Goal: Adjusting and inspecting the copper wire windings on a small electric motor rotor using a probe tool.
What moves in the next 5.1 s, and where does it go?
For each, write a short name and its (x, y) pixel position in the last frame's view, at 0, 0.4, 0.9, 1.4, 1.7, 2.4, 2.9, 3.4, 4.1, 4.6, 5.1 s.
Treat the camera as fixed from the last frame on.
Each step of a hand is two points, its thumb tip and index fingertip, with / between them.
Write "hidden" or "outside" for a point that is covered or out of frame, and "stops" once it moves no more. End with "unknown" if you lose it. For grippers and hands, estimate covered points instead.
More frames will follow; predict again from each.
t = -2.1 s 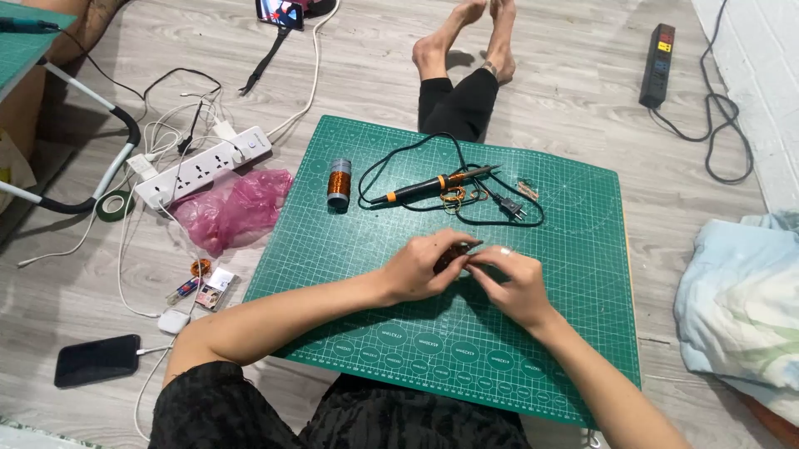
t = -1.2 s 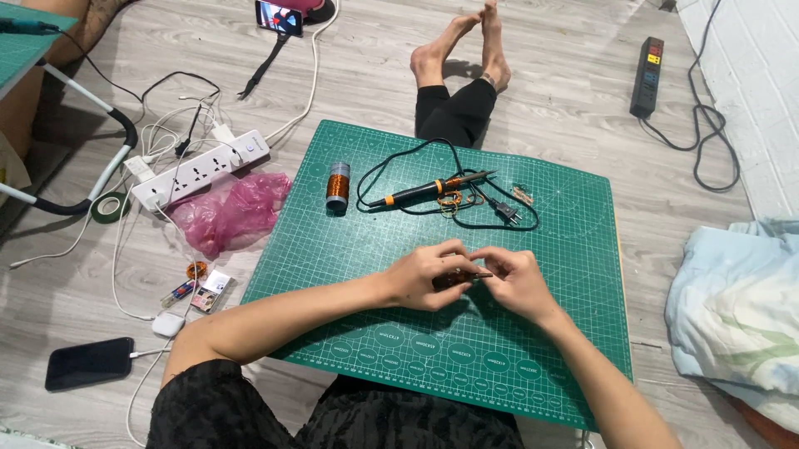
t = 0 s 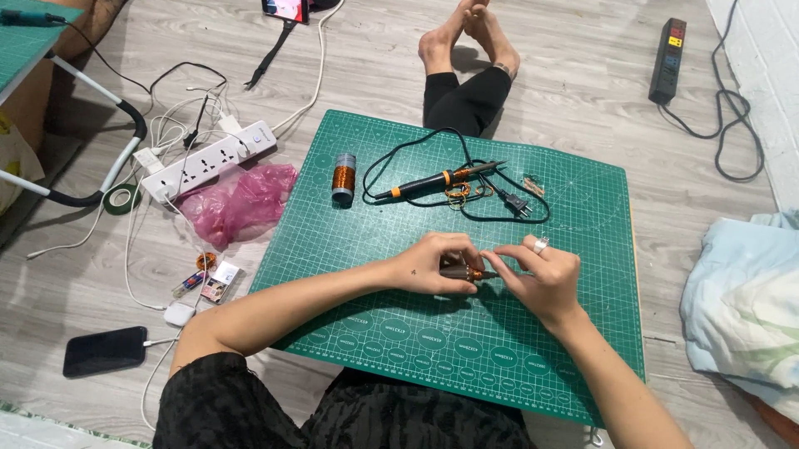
brown pointed tool wound with copper wire: (461, 272) (455, 248) (453, 243) (457, 273) (459, 274) (452, 247) (460, 269) (460, 274) (455, 251) (455, 248) (441, 239)
left hand: (474, 289)/(479, 267) (471, 256)/(473, 241) (469, 247)/(470, 239) (475, 282)/(475, 277) (475, 284)/(481, 260) (461, 240)/(463, 238) (476, 278)/(480, 261) (474, 286)/(474, 278) (468, 248)/(469, 245) (465, 240)/(467, 240) (451, 218)/(452, 218)
right hand: (491, 250)/(499, 257) (487, 258)/(485, 258) (497, 260)/(480, 261) (487, 258)/(484, 256) (488, 256)/(489, 259) (490, 266)/(480, 267) (491, 258)/(488, 255) (486, 267)/(502, 266) (512, 268)/(490, 258) (516, 266)/(505, 270) (536, 241)/(527, 240)

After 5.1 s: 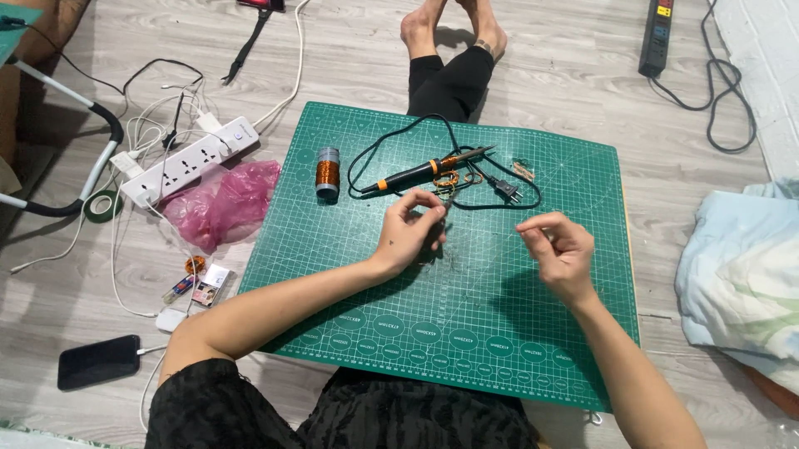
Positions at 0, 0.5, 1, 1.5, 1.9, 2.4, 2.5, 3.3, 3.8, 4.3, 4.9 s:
brown pointed tool wound with copper wire: (432, 229) (424, 229) (443, 228) (444, 234) (445, 234) (446, 237) (449, 244) (458, 265) (454, 248) (449, 243) (453, 268)
left hand: (441, 208)/(442, 208) (426, 198)/(426, 198) (454, 217)/(456, 217) (460, 224)/(460, 222) (460, 226)/(463, 224) (461, 230)/(464, 227) (465, 238)/(466, 235) (471, 271)/(478, 235) (466, 250)/(468, 244) (460, 237)/(460, 233) (468, 277)/(468, 269)
right hand: (528, 228)/(519, 228) (501, 256)/(493, 265) (499, 238)/(494, 213) (474, 252)/(473, 238) (481, 249)/(467, 242) (486, 255)/(469, 249) (486, 255)/(473, 252) (484, 241)/(488, 245) (481, 250)/(484, 255) (491, 252)/(474, 251) (485, 249)/(475, 242)

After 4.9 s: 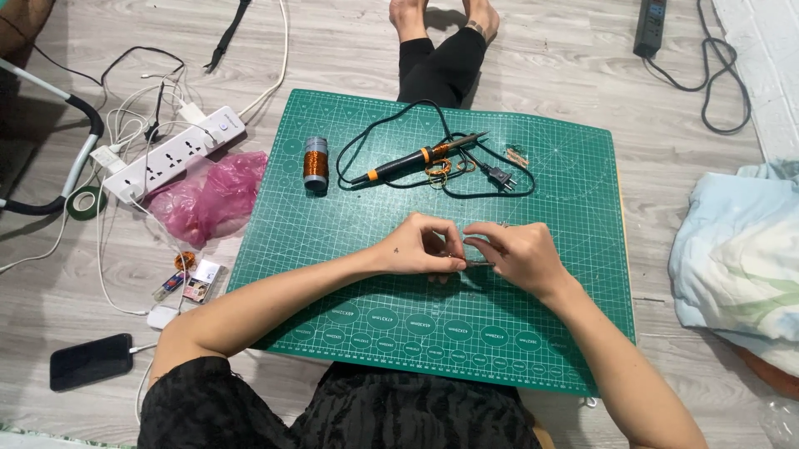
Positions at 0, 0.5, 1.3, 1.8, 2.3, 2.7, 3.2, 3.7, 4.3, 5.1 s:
brown pointed tool wound with copper wire: (444, 257) (445, 258) (433, 232) (442, 253) (443, 261) (441, 256) (432, 232) (438, 238) (433, 230) (434, 232)
left hand: (459, 266)/(459, 258) (461, 269)/(463, 256) (446, 223)/(448, 221) (459, 259)/(462, 246) (461, 271)/(465, 249) (461, 260)/(461, 253) (442, 220)/(448, 218) (447, 229)/(452, 228) (440, 219)/(445, 216) (443, 219)/(448, 217)
right hand: (476, 237)/(466, 230) (473, 242)/(491, 247) (474, 244)/(464, 246) (472, 241)/(473, 238) (468, 241)/(484, 242) (470, 240)/(482, 242) (467, 246)/(454, 243) (469, 250)/(466, 249) (480, 232)/(470, 233) (480, 246)/(472, 244)

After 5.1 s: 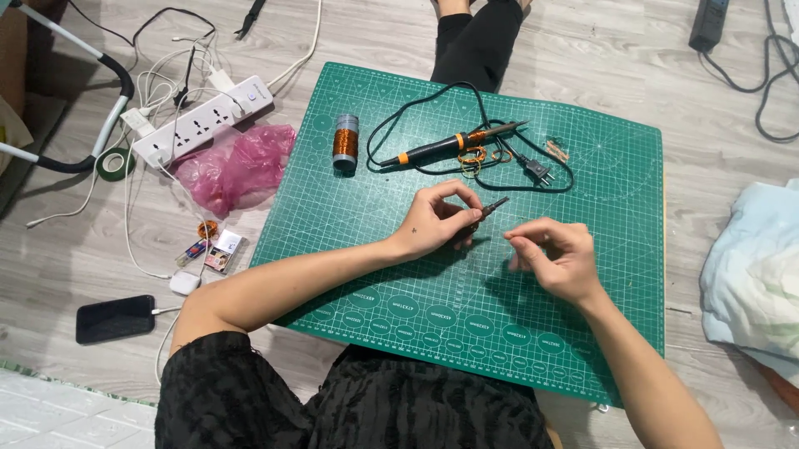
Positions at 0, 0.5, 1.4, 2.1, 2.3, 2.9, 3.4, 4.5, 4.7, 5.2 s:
brown pointed tool wound with copper wire: (466, 223) (461, 215) (474, 251) (473, 238) (474, 239) (473, 236) (469, 222) (474, 248) stops
left hand: (476, 210)/(481, 209) (469, 198)/(471, 197) (489, 262)/(493, 255) (493, 246)/(491, 239) (492, 245)/(492, 240) (491, 239)/(493, 234) (483, 215)/(484, 210) (490, 257)/(491, 249) (489, 263)/(491, 240) (490, 266)/(492, 250)
right hand: (515, 241)/(507, 239) (499, 245)/(491, 244) (508, 227)/(512, 220) (505, 232)/(509, 231) (508, 230)/(509, 229) (509, 228)/(508, 228) (502, 238)/(497, 238) (503, 232)/(503, 231) (502, 233)/(501, 234) (500, 238)/(503, 244)

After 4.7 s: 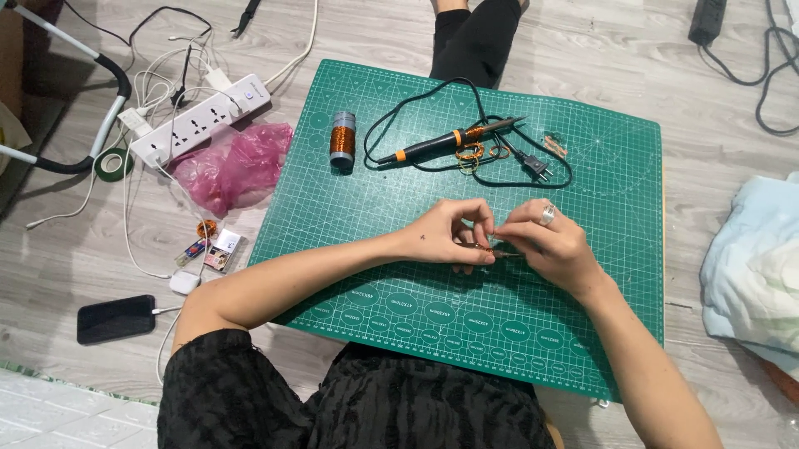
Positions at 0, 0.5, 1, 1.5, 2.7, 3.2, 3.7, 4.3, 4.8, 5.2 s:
brown pointed tool wound with copper wire: (474, 248) (476, 250) (473, 235) (471, 230) (466, 221) (470, 235) (477, 230) (471, 234) (477, 230) (477, 221)
left hand: (489, 259)/(491, 237) (490, 263)/(492, 247) (491, 241)/(491, 235) (485, 223)/(487, 220) (481, 216)/(480, 209) (492, 245)/(487, 230) (488, 244)/(489, 222) (489, 227)/(487, 204) (496, 247)/(487, 216) (489, 226)/(483, 202)
right hand: (502, 229)/(501, 231) (500, 235)/(502, 240) (502, 235)/(503, 238) (507, 231)/(507, 229) (498, 242)/(491, 238) (501, 241)/(493, 231) (501, 235)/(498, 222) (499, 239)/(490, 221) (499, 236)/(491, 220) (504, 227)/(496, 211)

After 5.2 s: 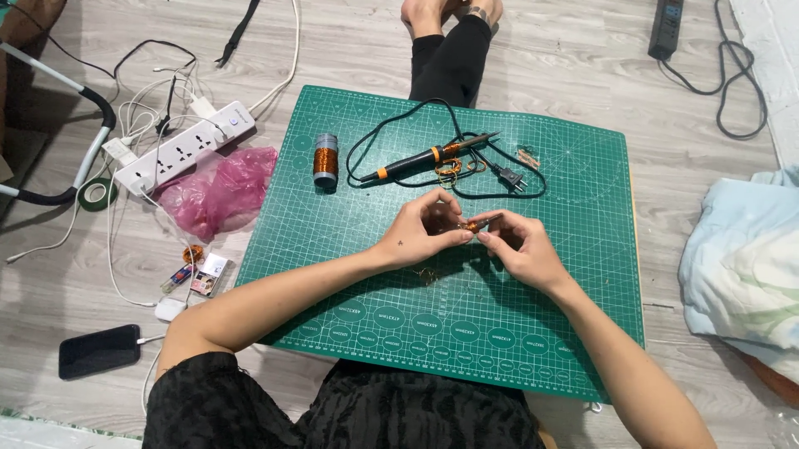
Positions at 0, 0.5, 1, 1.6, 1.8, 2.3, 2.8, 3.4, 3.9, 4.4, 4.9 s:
brown pointed tool wound with copper wire: (454, 232) (457, 233) (456, 231) (454, 234) (449, 235) (439, 234) (436, 218) (430, 213) stops
left hand: (466, 237)/(459, 214) (462, 224)/(467, 216) (468, 233)/(473, 235) (472, 222)/(469, 244) (469, 215)/(468, 234) (463, 207)/(462, 219) (449, 185)/(449, 193) (432, 177)/(432, 187) (429, 176)/(431, 185) (428, 173)/(432, 182) (423, 171)/(427, 181)
right hand: (480, 237)/(471, 221) (479, 233)/(472, 219) (480, 232)/(475, 216) (469, 230)/(468, 211) (471, 222)/(472, 201) (466, 225)/(467, 227) (477, 219)/(475, 223) (455, 255)/(453, 249) (458, 243)/(453, 239) (478, 253)/(477, 235) (443, 298)/(438, 299)

